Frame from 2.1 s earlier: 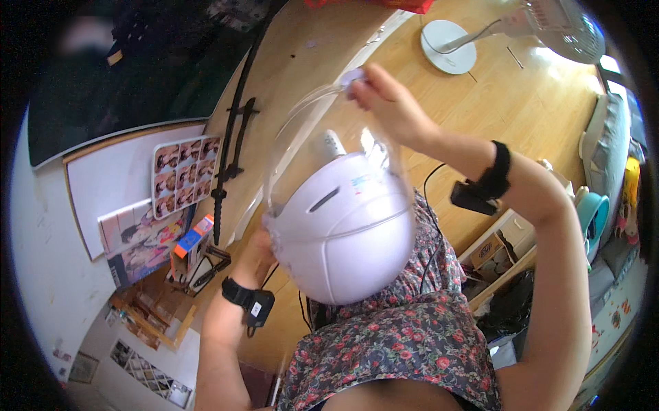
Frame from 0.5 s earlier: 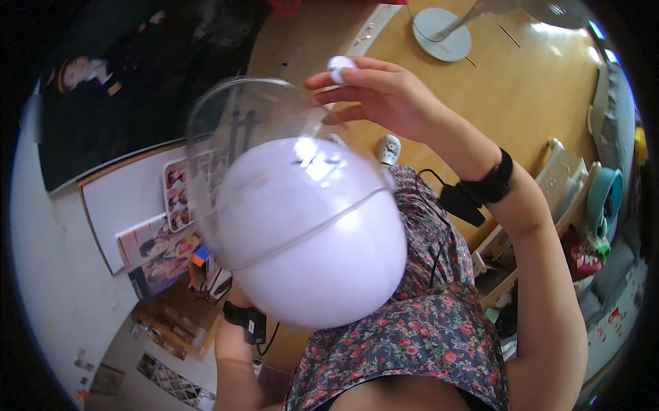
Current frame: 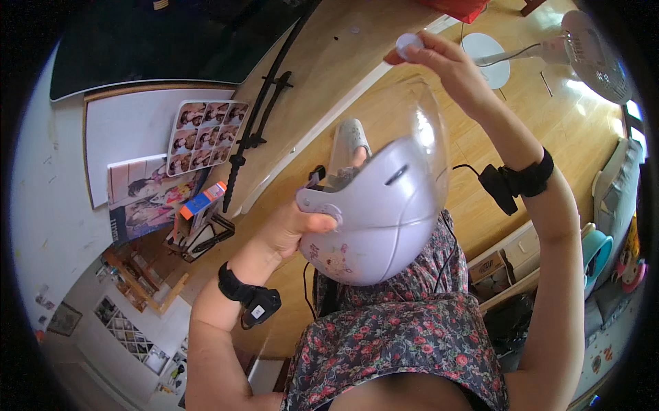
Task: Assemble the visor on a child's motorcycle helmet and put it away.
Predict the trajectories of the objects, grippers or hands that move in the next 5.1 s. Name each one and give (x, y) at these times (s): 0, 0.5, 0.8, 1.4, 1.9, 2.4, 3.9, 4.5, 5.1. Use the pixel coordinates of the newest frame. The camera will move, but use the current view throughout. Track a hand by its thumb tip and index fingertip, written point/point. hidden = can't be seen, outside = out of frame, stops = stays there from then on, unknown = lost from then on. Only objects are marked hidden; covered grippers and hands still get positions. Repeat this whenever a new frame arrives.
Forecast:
lavender child's helmet: (369, 218) (387, 231) (385, 234) (389, 230) (390, 228) (383, 224) (371, 162) (363, 162) (376, 227)
clear plastic visor: (396, 149) (395, 163) (394, 173) (394, 159) (404, 160) (396, 158) (331, 103) (326, 103) (378, 147)
round lavender pivot cover disc: (409, 45) (357, 86) (344, 93) (352, 77) (368, 72) (358, 76) hidden hidden (375, 54)
left hand: (331, 218)/(347, 185) (363, 247)/(372, 190) (366, 263)/(379, 193) (359, 251)/(366, 184) (353, 261)/(368, 191) (354, 246)/(373, 187) (367, 181)/(367, 156) (350, 175)/(353, 157) (326, 232)/(346, 191)
right hand: (408, 45)/(395, 46) (365, 92)/(355, 85) (344, 92)/(343, 99) (351, 77)/(352, 84) (366, 73)/(362, 81) (357, 79)/(351, 82) (412, 211)/(406, 196) (408, 215)/(408, 196) (377, 50)/(365, 62)

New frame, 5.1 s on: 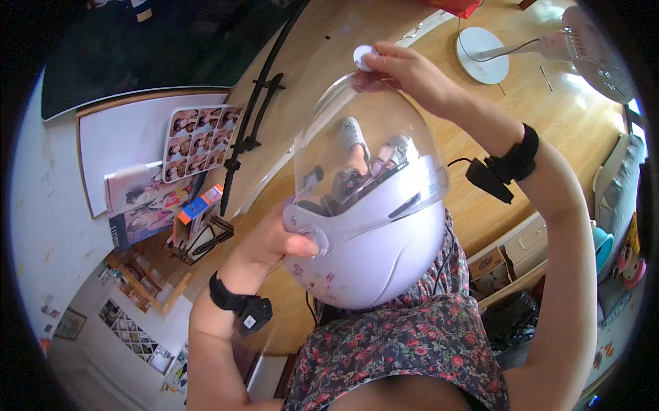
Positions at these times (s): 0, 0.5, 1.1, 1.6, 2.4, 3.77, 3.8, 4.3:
lavender child's helmet: (366, 238) (351, 223) (356, 224) (354, 225) (340, 189) (338, 170) (338, 170) (343, 177)
clear plastic visor: (369, 154) (395, 165) (403, 163) (394, 157) (358, 98) (374, 70) (374, 70) (381, 71)
round lavender pivot cover disc: (364, 57) (427, 84) (429, 80) (403, 67) hidden hidden hidden hidden
left hand: (314, 245)/(335, 201) (311, 222)/(334, 201) (348, 241)/(352, 184) (340, 228)/(351, 198) (331, 174)/(336, 161) (338, 169)/(336, 150) (337, 171)/(337, 150) (347, 178)/(342, 156)
right hand: (366, 52)/(354, 65) (422, 84)/(422, 94) (426, 81)/(423, 88) (403, 65)/(399, 72) (359, 189)/(326, 159) (360, 158)/(370, 149) (361, 156)/(371, 147) (360, 154)/(362, 145)

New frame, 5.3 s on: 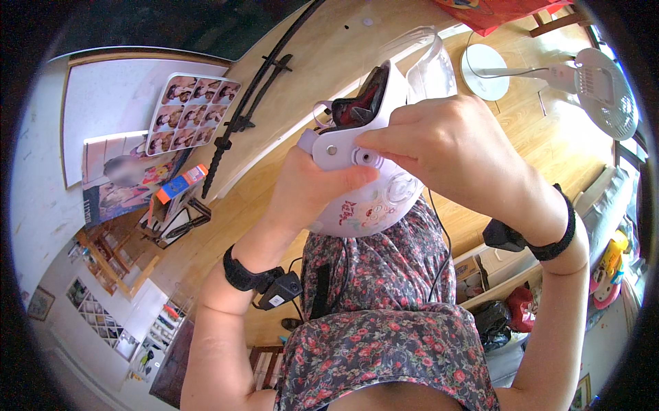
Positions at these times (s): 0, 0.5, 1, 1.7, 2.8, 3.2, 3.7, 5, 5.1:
lavender child's helmet: (367, 162) (367, 160) (369, 155) (365, 150) (385, 135) (385, 141) (383, 135) (381, 142) (380, 142)
clear plastic visor: (424, 70) (425, 66) (420, 51) (414, 44) (416, 64) (419, 61) (411, 55) stops
round lavender pivot cover disc: hidden hidden hidden hidden (428, 150) (427, 173) (427, 148) (381, 114) (378, 116)
left hand: (375, 170)/(366, 146) (370, 165)/(364, 142) (366, 156)/(362, 140) (361, 140)/(355, 128) (347, 102)/(366, 108) (348, 110)/(366, 109) (370, 122)/(371, 107) (355, 96)/(370, 107) (352, 95)/(369, 110)
right hand: (401, 147)/(382, 140) (402, 144)/(388, 137) (406, 123)/(385, 99) (391, 119)/(383, 106) (436, 191)/(443, 184) (429, 167)/(440, 159) (423, 153)/(431, 138) (422, 144)/(407, 109) (420, 146)/(405, 116)

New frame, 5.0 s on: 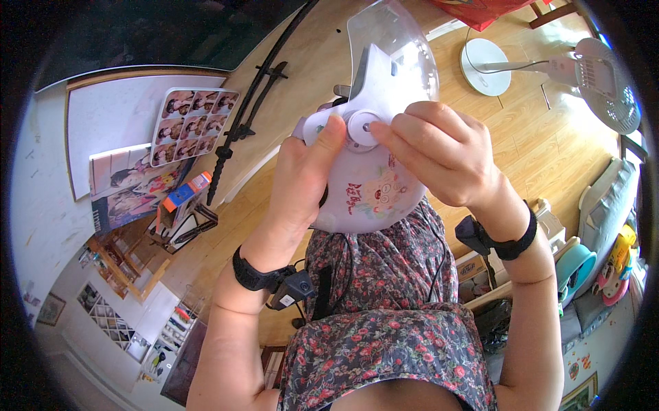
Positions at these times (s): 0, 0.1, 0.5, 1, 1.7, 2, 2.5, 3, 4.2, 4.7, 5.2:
lavender child's helmet: (367, 154) (366, 154) (359, 153) (318, 152) (316, 100) (312, 101) (323, 97) (357, 103) (374, 131) stops
clear plastic visor: (392, 64) (390, 64) (380, 60) (307, 91) (313, 55) (310, 56) (328, 46) (369, 41) (394, 52) stops
round lavender pivot cover disc: (364, 128) (361, 131) (349, 131) (288, 147) (303, 100) (303, 98) (315, 102) (347, 104) (370, 120) (377, 119) (376, 123)
small lavender screw knob: (360, 22) (360, 22) (360, 22) (360, 22) (367, 26) (352, 21) (354, 42) (356, 90) (380, 110) (387, 111) (390, 116)
left hand: (338, 112)/(357, 119) (334, 111)/(356, 121) (344, 128)/(351, 122) (292, 148)/(288, 136) (305, 97)/(302, 94) (306, 93)/(302, 89) (316, 100)/(317, 91) (355, 106)/(354, 95) (350, 107)/(362, 107) (377, 121)/(372, 113) (383, 132)/(370, 110)
right hand: (407, 155)/(389, 123) (405, 157)/(387, 130) (391, 159)/(380, 139) (381, 82)/(376, 74) (369, 26)/(367, 21) (357, 25)/(356, 24) (343, 92)/(338, 87) (378, 121)/(364, 96) (395, 118)/(388, 105) (390, 116)/(394, 121) (412, 137)/(411, 126)

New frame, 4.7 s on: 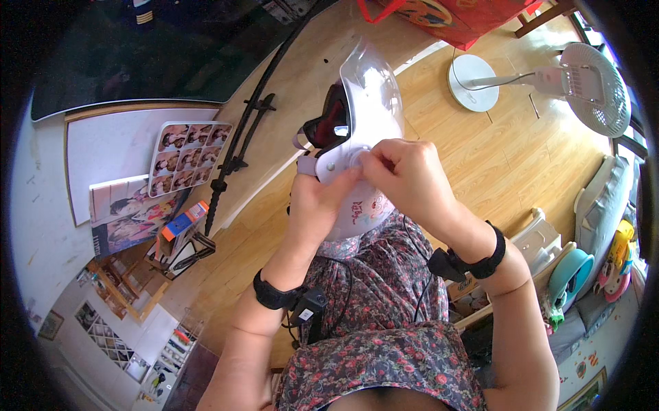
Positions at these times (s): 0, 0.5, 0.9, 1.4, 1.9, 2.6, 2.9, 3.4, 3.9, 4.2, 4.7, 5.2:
lavender child's helmet: (355, 170) (356, 174) (355, 178) (351, 188) (357, 184) (358, 183) (357, 183) (357, 185) (355, 191) (345, 218) (351, 244) (352, 269)
clear plastic visor: (372, 92) (372, 91) (375, 94) (388, 104) (400, 97) (399, 97) (383, 99) (381, 95) (381, 123) (362, 155) (366, 199) (369, 194)
round lavender pivot cover disc: (356, 159) (355, 163) (353, 175) hidden hidden (365, 180) (355, 175) (354, 177) (341, 199) (271, 201) (276, 220) (280, 234)
small lavender screw knob: (361, 157) (364, 165) (357, 180) hidden hidden (370, 184) (359, 180) (358, 181) (342, 203) (269, 203) (275, 222) (279, 236)
left hand: (355, 163)/(353, 153) (362, 173)/(349, 151) (331, 177)/(343, 159) (338, 182)/(342, 164) (345, 181)/(344, 162) (346, 188)/(346, 161) (328, 180)/(345, 162) (331, 180)/(342, 159) (337, 211)/(333, 170) (253, 181)/(295, 170) (284, 186)/(316, 188) (276, 192)/(319, 205)
right hand: (367, 159)/(372, 162) (387, 178)/(386, 168) (390, 192)/(372, 176) (367, 190)/(378, 184) (373, 188)/(386, 179) (371, 190)/(372, 167) (367, 190)/(374, 176) (370, 177)/(379, 169) (439, 90)/(437, 79) (426, 95)/(416, 98) (376, 115)/(401, 147) (384, 136)/(394, 161)

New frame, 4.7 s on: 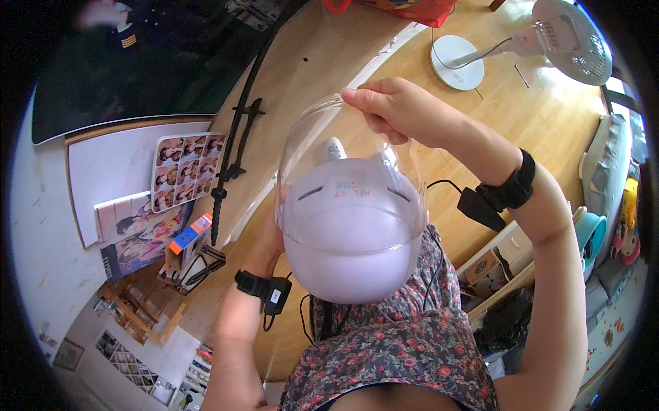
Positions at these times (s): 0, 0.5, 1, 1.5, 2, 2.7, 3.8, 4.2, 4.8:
lavender child's helmet: (352, 232) (357, 257) (363, 239) (363, 238) (361, 224) (347, 169) (359, 170) (383, 154) (465, 135)
clear plastic visor: (350, 173) (360, 176) (360, 172) (360, 170) (395, 172) (369, 85) (385, 96) (424, 89) (525, 99)
round lavender pivot cover disc: (272, 214) (280, 230) (294, 224) (299, 226) (320, 220) (355, 162) (381, 152) hidden hidden
small lavender screw knob: (270, 214) (278, 230) (291, 224) (296, 227) (319, 220) (355, 159) (383, 151) hidden hidden
left hand: (278, 182)/(310, 181) (271, 189)/(315, 197) (278, 191)/(326, 191) (283, 194)/(328, 201) (294, 202)/(342, 190) (356, 187)/(353, 156) (385, 172)/(379, 149) (405, 169)/(398, 150) (437, 95)/(436, 106)
right hand: (345, 90)/(376, 117) (366, 117)/(379, 139) (387, 130)/(377, 149) (396, 138)/(391, 116) (443, 157)/(437, 110) (382, 159)/(362, 148) (399, 163)/(394, 156) (431, 170)/(430, 164) (562, 253)/(571, 249)

